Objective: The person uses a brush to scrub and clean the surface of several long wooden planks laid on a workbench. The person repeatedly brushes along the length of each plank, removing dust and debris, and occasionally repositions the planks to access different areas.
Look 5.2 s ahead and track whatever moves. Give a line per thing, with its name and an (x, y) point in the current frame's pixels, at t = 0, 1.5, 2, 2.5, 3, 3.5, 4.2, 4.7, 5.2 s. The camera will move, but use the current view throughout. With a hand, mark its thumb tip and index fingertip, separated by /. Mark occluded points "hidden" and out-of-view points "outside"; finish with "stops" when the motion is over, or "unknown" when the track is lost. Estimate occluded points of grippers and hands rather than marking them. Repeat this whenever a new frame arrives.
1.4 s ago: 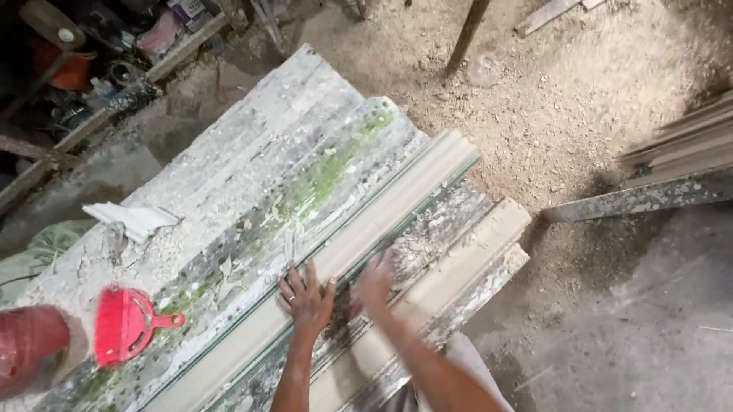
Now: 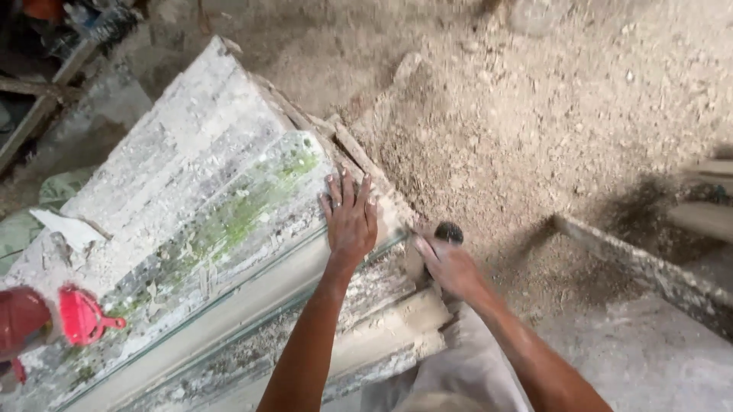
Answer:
metal scraper with red handle: (421, 244) (411, 228) (396, 220) (399, 208) (413, 188) (390, 183) (306, 227) (301, 236) (196, 307)
left hand: (370, 204)/(367, 177) (363, 201)/(354, 173) (224, 321)/(198, 333) (203, 329)/(185, 349) (202, 332)/(184, 353) (211, 326)/(186, 347) (218, 324)/(192, 345) (213, 331)/(190, 352) (206, 338)/(185, 355)
right hand: (413, 241)/(417, 244) (400, 242)/(411, 251) (386, 238)/(390, 226) (372, 225)/(399, 220) (408, 197)/(408, 185) (399, 189)/(374, 188) (310, 236)/(307, 237) (305, 236)/(295, 246) (203, 310)/(195, 303)

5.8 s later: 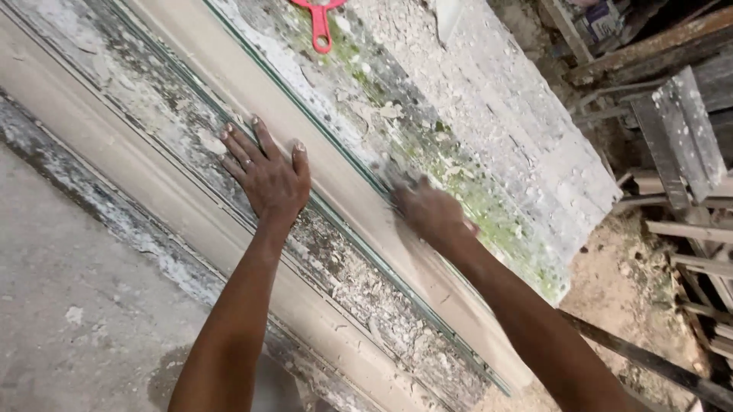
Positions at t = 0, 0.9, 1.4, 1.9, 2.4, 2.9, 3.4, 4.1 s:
metal scraper with red handle: (407, 199) (351, 112) (310, 100) (362, 167) outside outside outside outside
left hand: (297, 141)/(252, 117) (292, 143)/(246, 116) (295, 147)/(251, 122) (289, 142)/(251, 119) (167, 56)/(154, 36) outside outside outside
right hand: (402, 204)/(397, 189) (349, 129)/(354, 115) (303, 101)/(310, 101) (354, 158)/(355, 157) outside outside outside outside

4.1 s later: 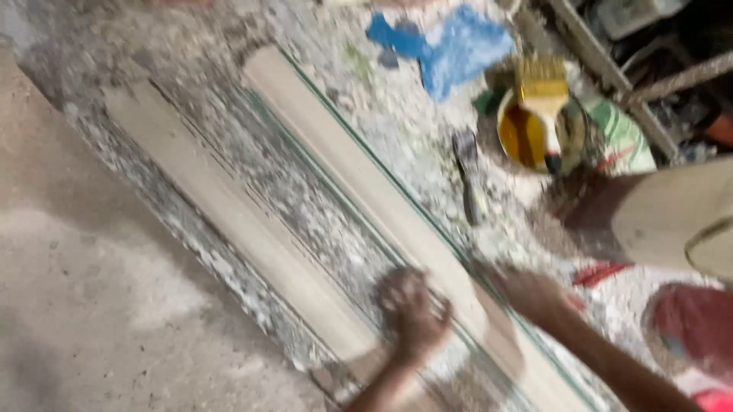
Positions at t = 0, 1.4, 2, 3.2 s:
metal scraper with red handle: (495, 275) (412, 159) (372, 128) (331, 357)
left hand: (444, 293)/(417, 265) (284, 91)/(262, 71) (288, 91)/(262, 69) (138, 185)/(140, 208)
right hand: (500, 276)/(477, 254) (395, 160)/(405, 147) (365, 135)/(371, 119) (325, 360)/(341, 344)

